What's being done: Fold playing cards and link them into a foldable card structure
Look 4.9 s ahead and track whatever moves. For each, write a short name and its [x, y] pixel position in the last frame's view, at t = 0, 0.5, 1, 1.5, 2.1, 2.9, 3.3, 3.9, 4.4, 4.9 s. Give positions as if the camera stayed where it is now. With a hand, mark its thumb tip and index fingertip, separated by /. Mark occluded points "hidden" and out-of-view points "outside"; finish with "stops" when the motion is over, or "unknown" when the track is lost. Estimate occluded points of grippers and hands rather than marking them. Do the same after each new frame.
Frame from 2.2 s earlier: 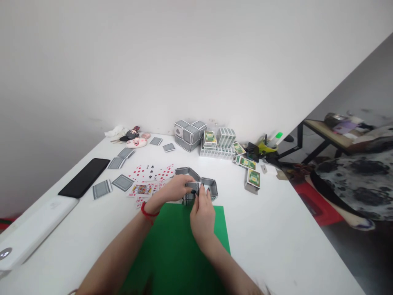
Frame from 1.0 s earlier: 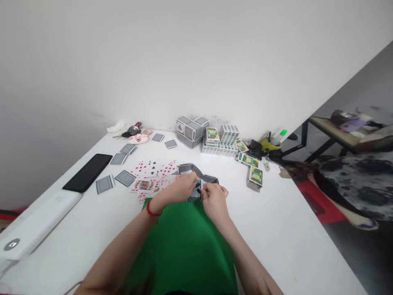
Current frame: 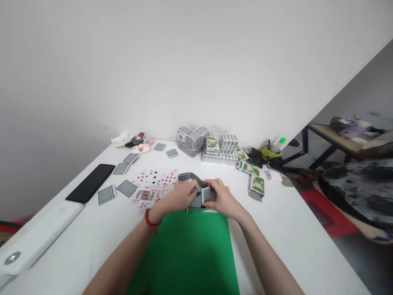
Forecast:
gray-backed playing card: [172, 152] [172, 152] [173, 148] [217, 180] [214, 191] [210, 196] [215, 185] [212, 194] [223, 190] [221, 193]
left hand: [196, 193]/[198, 194] [170, 157]/[170, 154] [174, 153]/[170, 144] [206, 180]/[211, 171] [201, 190]/[204, 190] [193, 188]/[203, 189] [194, 188]/[203, 189] [202, 190]/[204, 194] [204, 192]/[207, 190] [203, 193]/[208, 190]
right hand: [205, 205]/[203, 183] [216, 190]/[213, 183] [221, 184]/[220, 181] [217, 184]/[217, 177] [216, 191]/[223, 194] [214, 197]/[212, 185] [220, 183]/[217, 180] [213, 189]/[211, 187] [224, 185]/[221, 185] [221, 188]/[217, 189]

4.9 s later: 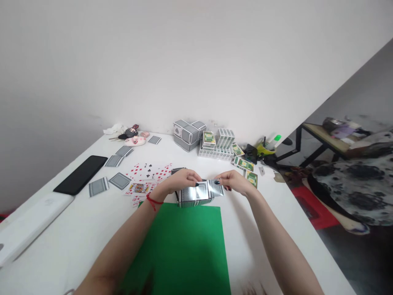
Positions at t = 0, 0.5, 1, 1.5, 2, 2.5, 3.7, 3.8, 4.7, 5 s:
gray-backed playing card: [216, 188] [215, 188] [215, 189] [213, 191] [212, 191] [204, 193] [204, 191] [204, 191] hidden hidden
gray-backed red-suit playing card: [165, 170] [165, 170] [165, 170] [165, 170] [165, 170] [165, 170] [165, 170] [165, 170] [166, 168] [166, 155]
left hand: [198, 187]/[202, 184] [197, 188]/[202, 185] [196, 188]/[201, 185] [196, 188]/[200, 185] [199, 216]/[193, 185] [198, 207]/[193, 189] [195, 203]/[194, 184] [195, 205]/[196, 182] [167, 175]/[163, 166] [166, 158]/[161, 163]
right hand: [216, 183]/[212, 183] [216, 183]/[211, 183] [216, 185]/[212, 184] [212, 187]/[211, 188] [211, 187]/[210, 187] [205, 188]/[205, 188] [205, 198]/[200, 183] [208, 204]/[204, 179] [204, 203]/[202, 185] [207, 197]/[207, 182]

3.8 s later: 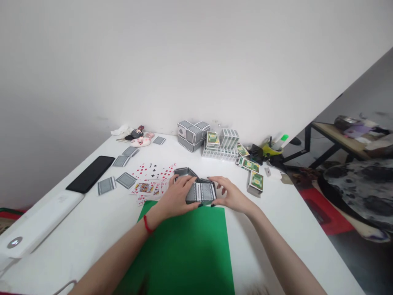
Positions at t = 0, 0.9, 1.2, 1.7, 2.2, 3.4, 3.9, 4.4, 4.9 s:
gray-backed red-suit playing card: [169, 170] [171, 168] [171, 156] [215, 163] [223, 184] [229, 185] [211, 226] [206, 221] [207, 219]
left hand: [199, 205]/[200, 182] [171, 175]/[168, 166] [171, 158]/[165, 163] [210, 173]/[215, 164] [210, 191]/[205, 187] [213, 198]/[204, 187] [209, 185]/[203, 184] [209, 184]/[202, 186] [208, 183]/[201, 186]
right hand: [212, 204]/[208, 180] [208, 204]/[206, 185] [211, 197]/[211, 182] [212, 167]/[206, 165] [229, 179]/[231, 184] [234, 188]/[234, 189] [214, 214]/[216, 214] [207, 209]/[208, 211] [210, 203]/[218, 202]

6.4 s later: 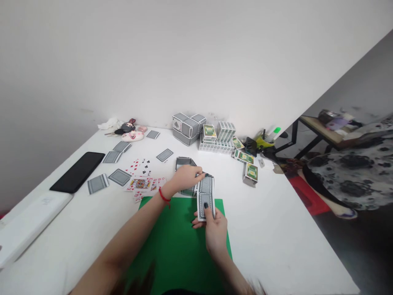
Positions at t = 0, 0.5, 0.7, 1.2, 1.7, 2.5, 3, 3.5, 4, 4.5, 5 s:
linked folded-card structure: [194, 178] [192, 176] [192, 176] [192, 175] [191, 175] [190, 174] [192, 173] [190, 173] [189, 175] [187, 172] [190, 175]
gray-backed red-suit playing card: [206, 206] [205, 197] [204, 195] [204, 190] [202, 184] [201, 182] [203, 181] [204, 184] [191, 178] [185, 178] [191, 166]
left hand: [204, 175]/[199, 179] [201, 170]/[197, 175] [201, 170]/[197, 175] [202, 174]/[201, 178] [204, 178]/[199, 173] [198, 179]/[192, 178] [196, 175]/[195, 178] [197, 178]/[195, 181] [185, 185]/[194, 172] [183, 188]/[184, 179] [182, 185]/[184, 179]
right hand: [207, 204]/[201, 210] [206, 194]/[202, 206] [204, 191]/[200, 202] [201, 194]/[202, 199] [206, 193]/[211, 183] [201, 200]/[205, 194] [203, 194]/[204, 190] [205, 191]/[204, 191] [194, 183]/[190, 167] [193, 171]/[190, 170] [200, 165]/[198, 165]

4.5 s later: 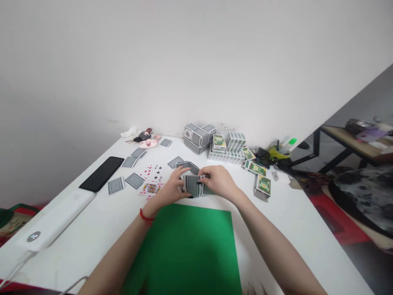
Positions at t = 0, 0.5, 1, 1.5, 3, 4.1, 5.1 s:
gray-backed red-suit playing card: [193, 185] [199, 174] [199, 177] [198, 179] [197, 182] [194, 185] [195, 191]
left hand: [191, 196]/[192, 187] [190, 192]/[192, 187] [191, 193]/[191, 191] [191, 193]/[192, 191] [189, 192]/[189, 193] [190, 192]/[189, 196] [188, 192]/[191, 180]
right hand: [201, 180]/[198, 178] [208, 174]/[206, 174] [209, 177]/[208, 177] [207, 178]/[205, 179] [206, 182]/[204, 181] [205, 184]/[200, 184] [211, 191]/[205, 177]

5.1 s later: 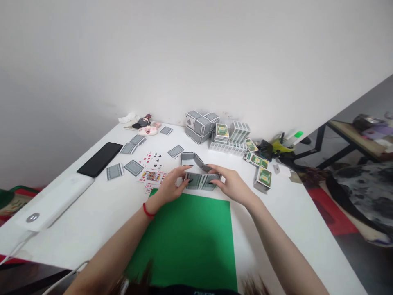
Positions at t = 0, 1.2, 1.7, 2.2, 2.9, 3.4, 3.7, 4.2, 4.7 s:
left hand: [188, 181]/[191, 169] [197, 173]/[199, 163] [208, 189]/[212, 178] [208, 189]/[212, 183] [208, 199]/[211, 172] [208, 196]/[211, 175] [205, 191]/[211, 172] [180, 160]/[181, 149] [164, 165]/[157, 157]
right hand: [212, 181]/[206, 167] [209, 178]/[212, 164] [216, 191]/[222, 171] [217, 191]/[212, 184] [213, 192]/[221, 172] [207, 196]/[214, 175] [205, 197]/[217, 175] [205, 192]/[208, 189] [199, 194]/[203, 186]

